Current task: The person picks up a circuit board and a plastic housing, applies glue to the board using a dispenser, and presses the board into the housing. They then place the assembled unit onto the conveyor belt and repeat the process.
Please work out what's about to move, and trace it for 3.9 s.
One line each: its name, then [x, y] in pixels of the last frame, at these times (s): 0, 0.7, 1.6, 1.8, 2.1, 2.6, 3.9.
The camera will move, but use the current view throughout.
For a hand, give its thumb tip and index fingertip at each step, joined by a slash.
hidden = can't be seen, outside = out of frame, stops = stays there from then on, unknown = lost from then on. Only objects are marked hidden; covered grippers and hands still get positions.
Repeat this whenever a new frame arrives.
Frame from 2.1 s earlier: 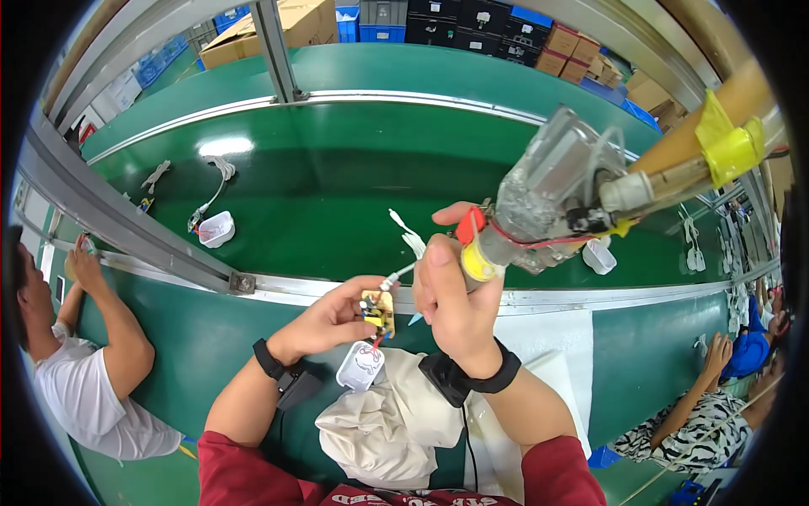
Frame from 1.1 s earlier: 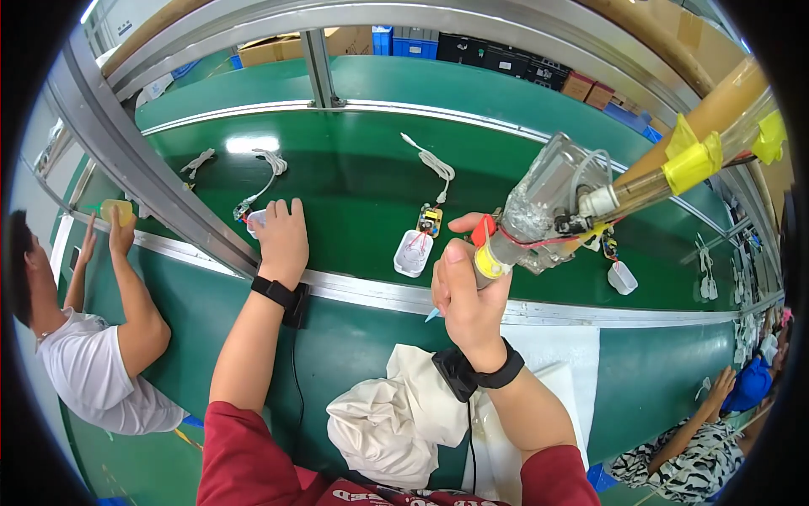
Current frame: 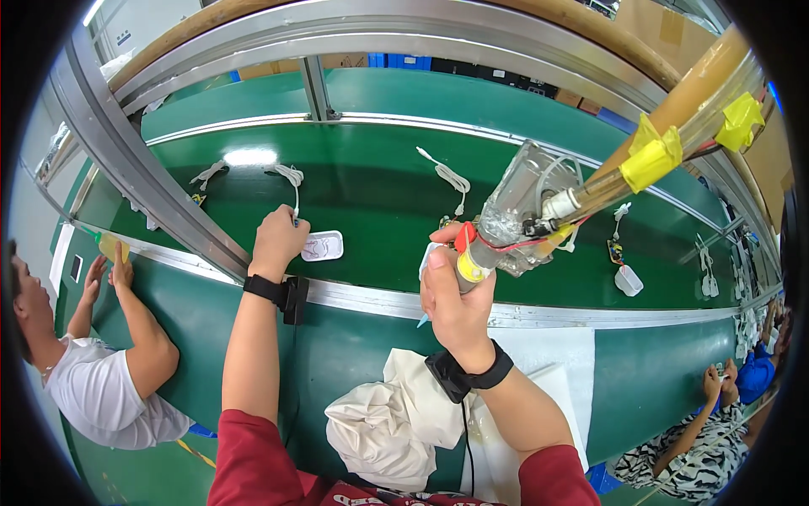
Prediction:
glue dispenser with blue nozzle: [497, 243] [506, 240] [504, 251] [510, 256] [509, 262] [509, 262] [491, 257]
circuit board with white housing and cable: [293, 221] [331, 283] [406, 337] [407, 338] [409, 339] [410, 341] [409, 217]
left hand: [301, 216]/[288, 219] [324, 268]/[342, 262] [408, 351]/[426, 329] [409, 353]/[426, 330] [410, 354]/[428, 333] [409, 356]/[425, 336] [413, 220]/[415, 196]
right hand: [434, 253]/[435, 239] [446, 245]/[445, 231] [444, 253]/[440, 247] [445, 259]/[441, 256] [441, 263]/[443, 264] [440, 262]/[445, 263] [427, 261]/[422, 241]

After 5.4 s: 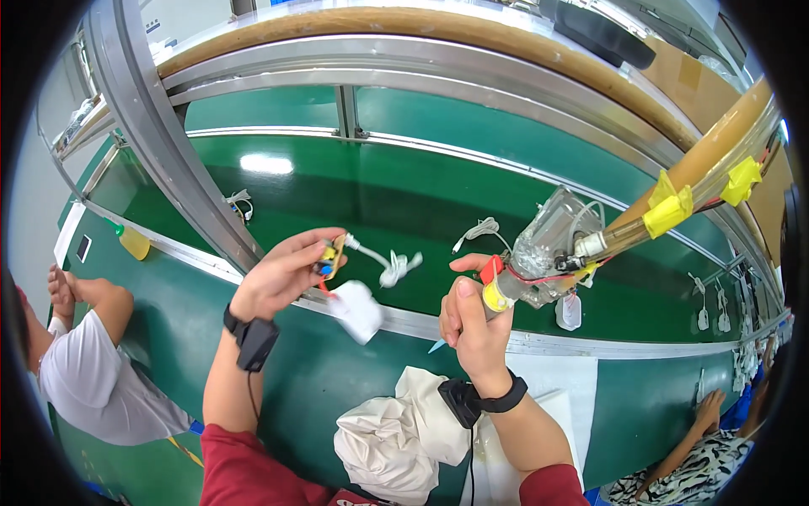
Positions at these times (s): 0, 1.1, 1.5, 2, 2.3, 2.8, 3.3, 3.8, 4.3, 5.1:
glue dispenser with blue nozzle: [518, 278] [533, 286] [526, 288] [521, 288] [519, 289] [509, 286] [507, 279] [498, 278] [498, 276] [513, 272]
circuit board with white housing and cable: [331, 257] [430, 349] [427, 350] [426, 351] [421, 354] [413, 307] [402, 233] [430, 238] stops
circuit board with white housing and cable: [238, 209] [238, 209] [238, 209] [238, 209] [238, 209] [238, 209] [238, 209] [276, 221] [320, 219] [396, 341]
left hand: [328, 246]/[342, 234] [427, 374]/[438, 346] [424, 375]/[435, 346] [420, 374]/[430, 345] [414, 374]/[425, 346] [387, 321]/[401, 291] [400, 227]/[393, 215] [310, 212]/[309, 192] [323, 223]/[319, 218] [395, 366]/[411, 344]
right hand: [461, 280]/[457, 266] [469, 288]/[472, 286] [462, 289]/[472, 289] [454, 291]/[460, 283] [457, 287]/[455, 262] [456, 286]/[452, 266] [450, 280]/[444, 262] [438, 280]/[433, 265] [438, 277]/[432, 264] [447, 271]/[446, 264]

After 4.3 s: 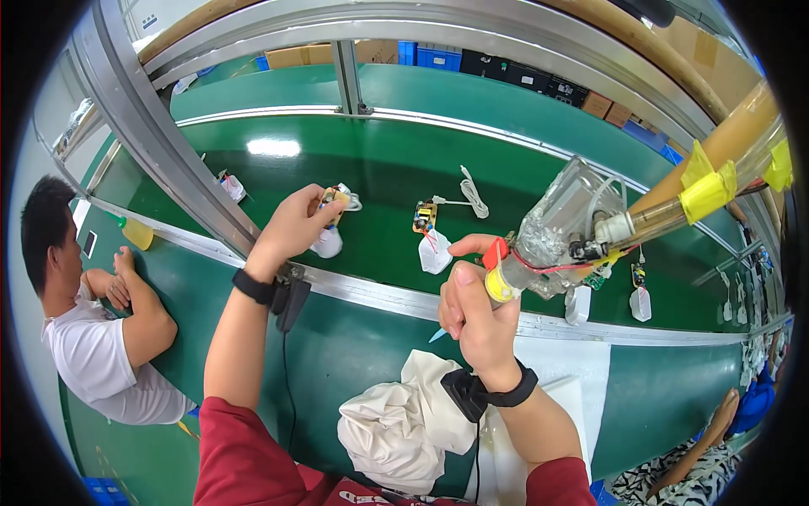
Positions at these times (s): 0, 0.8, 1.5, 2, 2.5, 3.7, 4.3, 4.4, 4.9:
glue dispenser with blue nozzle: [527, 266] [544, 262] [539, 271] [528, 265] [505, 253] [532, 268] [469, 312] [448, 327] [395, 362]
circuit board with white housing and cable: [334, 202] [418, 338] [419, 342] [406, 337] [381, 332] [411, 183] [403, 232] stops
crumpled white cloth: [401, 428] [401, 428] [401, 428] [401, 428] [401, 428] [401, 428] [401, 428] [372, 442] [365, 444]
left hand: [336, 206]/[332, 202] [413, 358]/[429, 335] [421, 367]/[439, 349] [410, 363]/[429, 345] [391, 360]/[415, 342] [407, 195]/[403, 170] [312, 425]/[323, 408] [315, 432]/[322, 415] [345, 419]/[350, 407]
right hand: [463, 265]/[456, 251] [474, 260]/[472, 251] [464, 269]/[471, 270] [453, 261]/[461, 265] [437, 250]/[437, 235] [457, 266]/[446, 243] [384, 322]/[376, 295] [356, 342]/[351, 312] [311, 376]/[315, 346]

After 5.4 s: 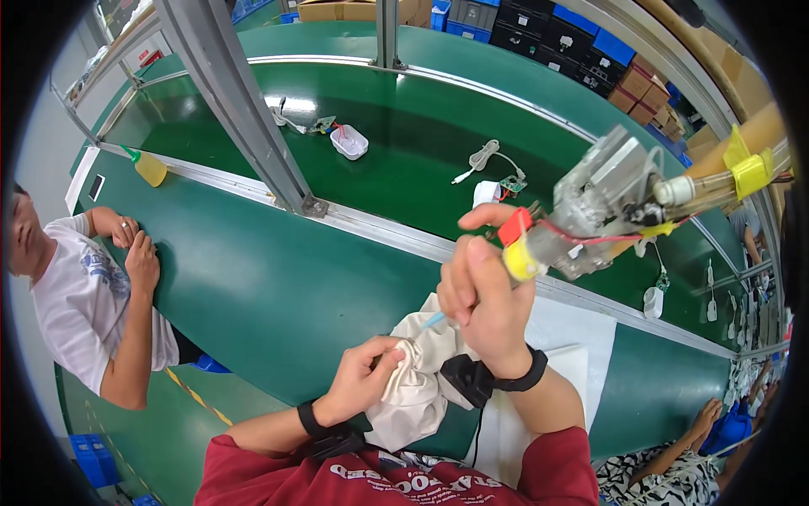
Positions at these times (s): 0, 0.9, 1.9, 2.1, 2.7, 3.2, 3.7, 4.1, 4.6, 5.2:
glue dispenser with blue nozzle: [554, 237] [528, 218] [573, 198] [574, 199] [549, 205] [538, 209] [545, 211] [550, 209] [537, 214] [546, 207]
circuit board with white housing and cable: [324, 125] [335, 137] [412, 249] [434, 276] [436, 284] [437, 284] [436, 285] [432, 285] [409, 189] [400, 147]
crumpled white cloth: [411, 379] [399, 363] stops
left hand: [401, 358]/[410, 348] [351, 121]/[332, 115] [417, 255]/[428, 246] [433, 286]/[445, 271] [433, 297]/[447, 281] [432, 296]/[448, 282] [433, 299]/[448, 284] [429, 301]/[445, 287] [412, 195]/[431, 184] [401, 165]/[397, 142]
right hand: [472, 244]/[463, 222] [464, 214]/[459, 199] [513, 189]/[504, 178] [521, 186]/[511, 179] [499, 198]/[492, 197] [486, 199]/[487, 210] [495, 202]/[493, 210] [505, 199]/[495, 184] [490, 204]/[476, 190] [502, 195]/[490, 187]

